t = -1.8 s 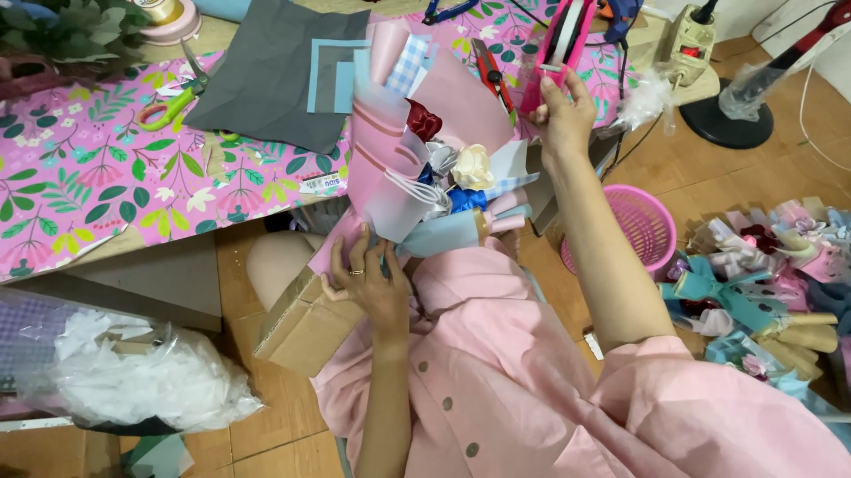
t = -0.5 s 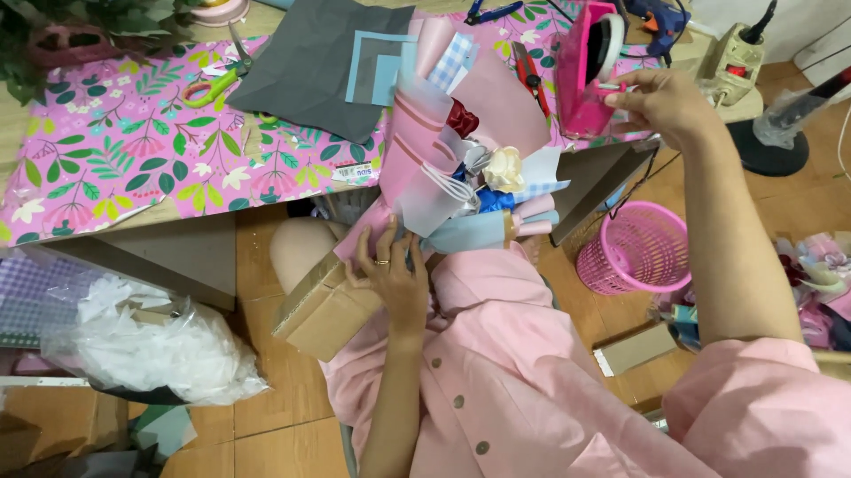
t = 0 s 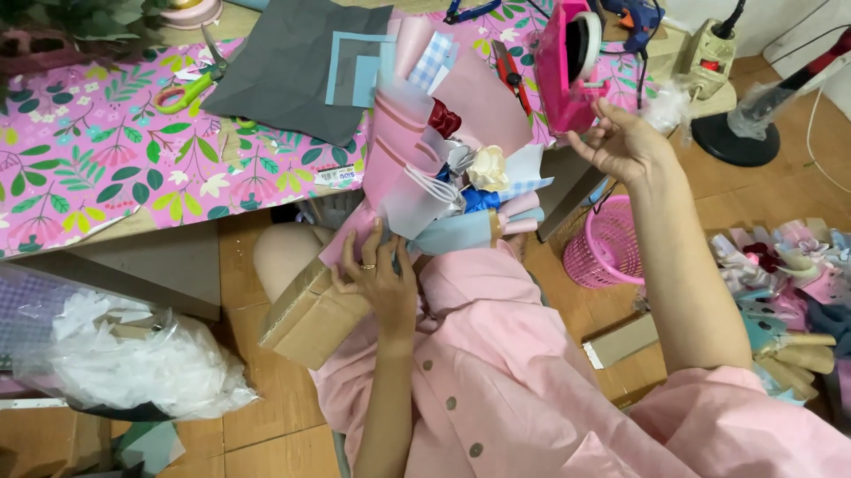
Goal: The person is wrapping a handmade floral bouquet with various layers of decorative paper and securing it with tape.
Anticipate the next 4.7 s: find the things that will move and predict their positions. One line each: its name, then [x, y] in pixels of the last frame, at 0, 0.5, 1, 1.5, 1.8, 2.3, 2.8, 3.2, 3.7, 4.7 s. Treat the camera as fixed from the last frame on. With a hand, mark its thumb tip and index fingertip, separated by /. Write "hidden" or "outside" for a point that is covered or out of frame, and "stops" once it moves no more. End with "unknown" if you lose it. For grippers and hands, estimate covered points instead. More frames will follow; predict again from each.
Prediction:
pink tape dispenser: [569, 66] [567, 69] [559, 71] [553, 84] stops
clear tape strip: hidden hidden [593, 99] [588, 120] [553, 148] [467, 217] [380, 229] [369, 221] [368, 217] [388, 235]
left hand: [397, 236]/[397, 244] [397, 236]/[396, 245] [395, 237]/[395, 245] [396, 239]/[397, 246] [395, 239]/[394, 247] [396, 241]/[394, 244] [395, 245]/[391, 254] [393, 244]/[387, 253] [394, 240]/[380, 238] [394, 241]/[384, 231]
right hand: [603, 101]/[595, 108] [628, 95]/[604, 95] [599, 141]/[592, 104] [586, 118]/[588, 126] [576, 171]/[569, 171] [495, 218]/[482, 206] [392, 249]/[384, 239] [402, 244]/[372, 224] [406, 243]/[374, 224] [424, 254]/[415, 248]

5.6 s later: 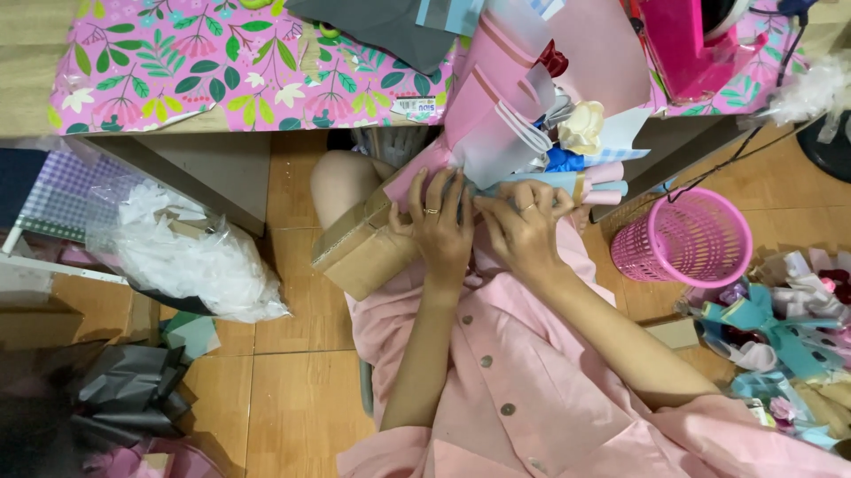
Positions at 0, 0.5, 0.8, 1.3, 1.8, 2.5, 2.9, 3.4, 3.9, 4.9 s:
pink tape dispenser: [694, 42] [694, 42] [694, 42] [694, 42] [694, 42] [694, 42] [694, 42] [706, 17] [709, 17] [697, 24]
clear tape strip: hidden hidden hidden hidden hidden hidden hidden hidden [748, 48] [707, 107]
left hand: [464, 188]/[462, 177] [466, 188]/[464, 173] [467, 187]/[463, 174] [468, 187]/[462, 172] [471, 189]/[461, 170] [463, 187]/[452, 160] stops
right hand: [484, 200]/[488, 207] [484, 203]/[490, 210] [489, 203]/[490, 207] [490, 194]/[488, 201] [502, 226]/[488, 208] [500, 232]/[487, 212] [732, 119]/[722, 101] [738, 31]/[727, 39] [774, 37]/[787, 42] [718, 103]/[715, 108]

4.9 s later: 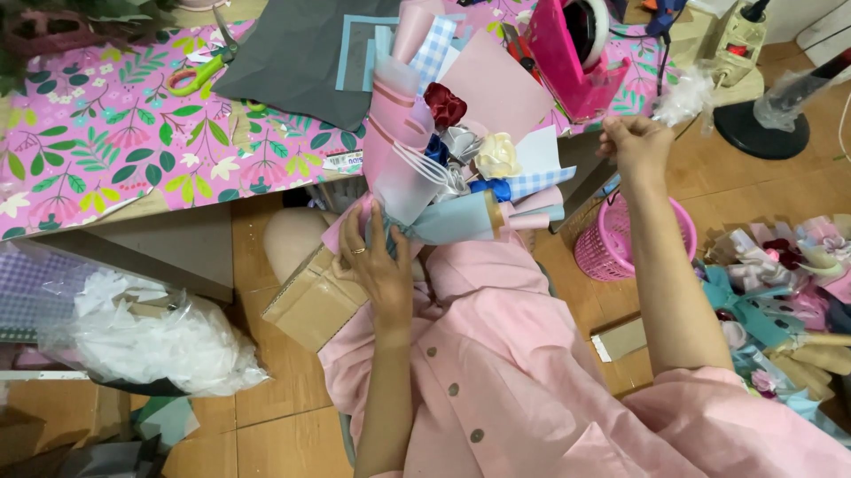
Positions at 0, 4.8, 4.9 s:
paper-wrapped flower bouquet with cardboard base: [423, 163] [370, 225] [380, 217]
left hand: [389, 227]/[376, 205] [368, 228]/[372, 225] [373, 226]/[373, 225]
right hand: [609, 118]/[608, 122] [417, 225]/[412, 219] [407, 250]/[395, 217]

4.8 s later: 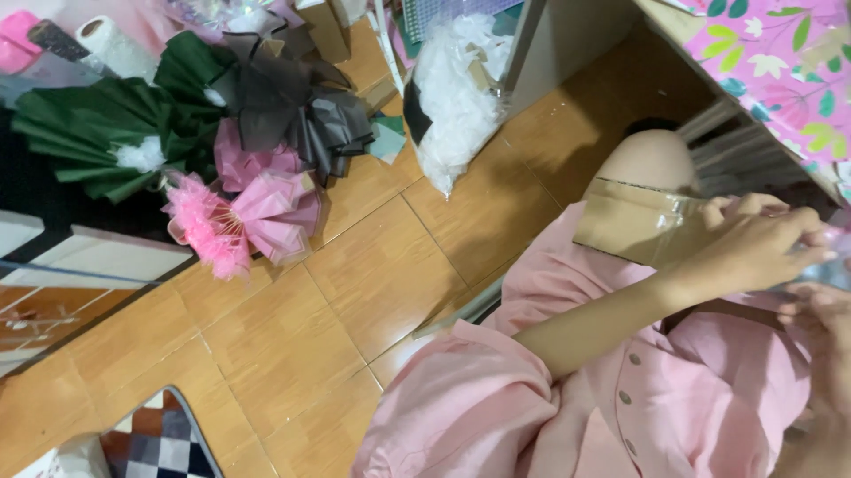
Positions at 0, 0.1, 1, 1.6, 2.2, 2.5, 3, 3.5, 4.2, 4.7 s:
paper-wrapped flower bouquet with cardboard base: [827, 252] [850, 260] [845, 279] outside outside outside outside outside outside outside
left hand: [834, 254]/[815, 252] [837, 258]/[818, 254] [844, 273]/[837, 258] [834, 280]/[849, 265] [839, 278]/[842, 262] [837, 280]/[822, 271] outside/[826, 258] outside/[843, 245] outside outside
right hand: [812, 296]/[810, 286] [807, 305]/[839, 273] [801, 344]/[812, 334] [800, 349]/[820, 342] [804, 359]/[801, 343] [802, 345]/[781, 317] [793, 325]/[828, 298] [795, 305]/[788, 296] [838, 321]/[840, 314] [840, 309]/outside

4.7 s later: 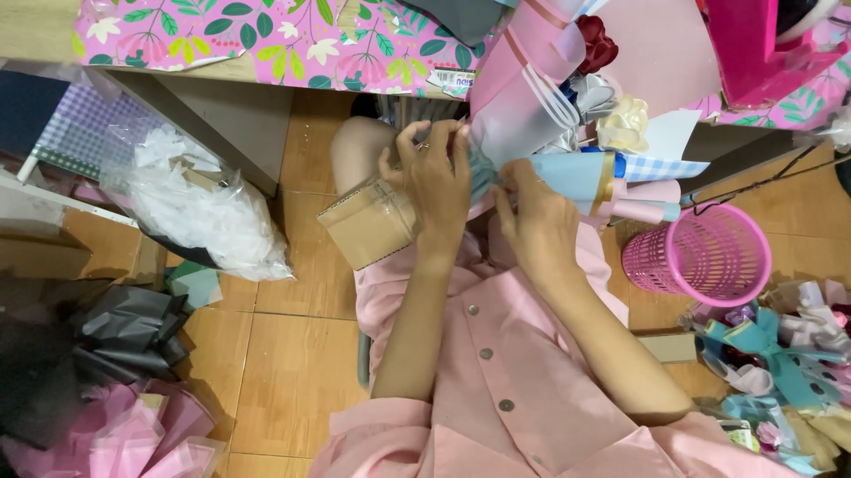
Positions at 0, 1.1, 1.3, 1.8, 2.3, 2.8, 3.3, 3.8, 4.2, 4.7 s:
paper-wrapped flower bouquet with cardboard base: [535, 117] [533, 122] [529, 122] [529, 126] [532, 126] [533, 128] [529, 124] [523, 122] [559, 142] [559, 142]
left hand: [465, 127]/[459, 133] [460, 123]/[460, 135] [454, 122]/[463, 134] [453, 126]/[463, 137] [462, 127]/[460, 131] [466, 128]/[460, 133] [457, 133]/[456, 131] [415, 116]/[411, 128] [434, 99]/[436, 76] [766, 174]/[785, 163]
right hand: [499, 190]/[504, 179] [499, 189]/[493, 166] [490, 215]/[488, 165] [497, 257]/[493, 185] [498, 259]/[492, 187] [496, 260]/[489, 188] [495, 260]/[487, 188] [487, 266]/[480, 200] [565, 288]/[537, 269] [837, 118]/[829, 98]

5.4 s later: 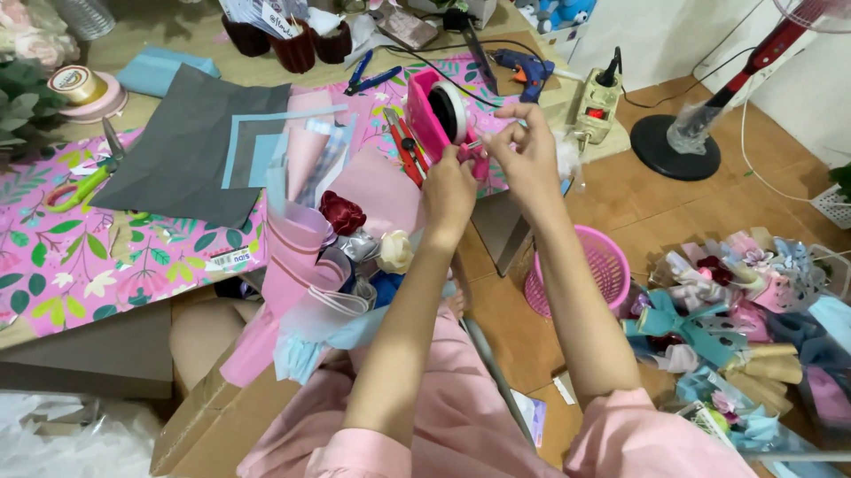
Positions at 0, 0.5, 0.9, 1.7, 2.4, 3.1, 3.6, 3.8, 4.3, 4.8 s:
pink tape dispenser: [443, 122] [441, 127] [438, 125] [436, 124] [433, 155] stops
long clear tape strip: [479, 143] [516, 230] [506, 239] [504, 247] [291, 304] [282, 341] [281, 342] [276, 343] [285, 341] [300, 340]
left hand: [468, 163]/[465, 160] [458, 167]/[450, 161] [469, 155]/[468, 186] [470, 166]/[465, 169] [210, 242]/[219, 240] [241, 284]/[245, 285] [232, 285]/[240, 282] [227, 286]/[236, 283] [248, 288]/[254, 287] [274, 295]/[283, 296]
right hand: [486, 136]/[497, 120] [573, 311]/[564, 299] [553, 326]/[545, 315] [553, 331]/[543, 323] [398, 405]/[373, 377] [346, 412]/[323, 396] [348, 410]/[325, 395] [336, 419]/[314, 419] [355, 413]/[332, 400] [358, 416]/[335, 401]

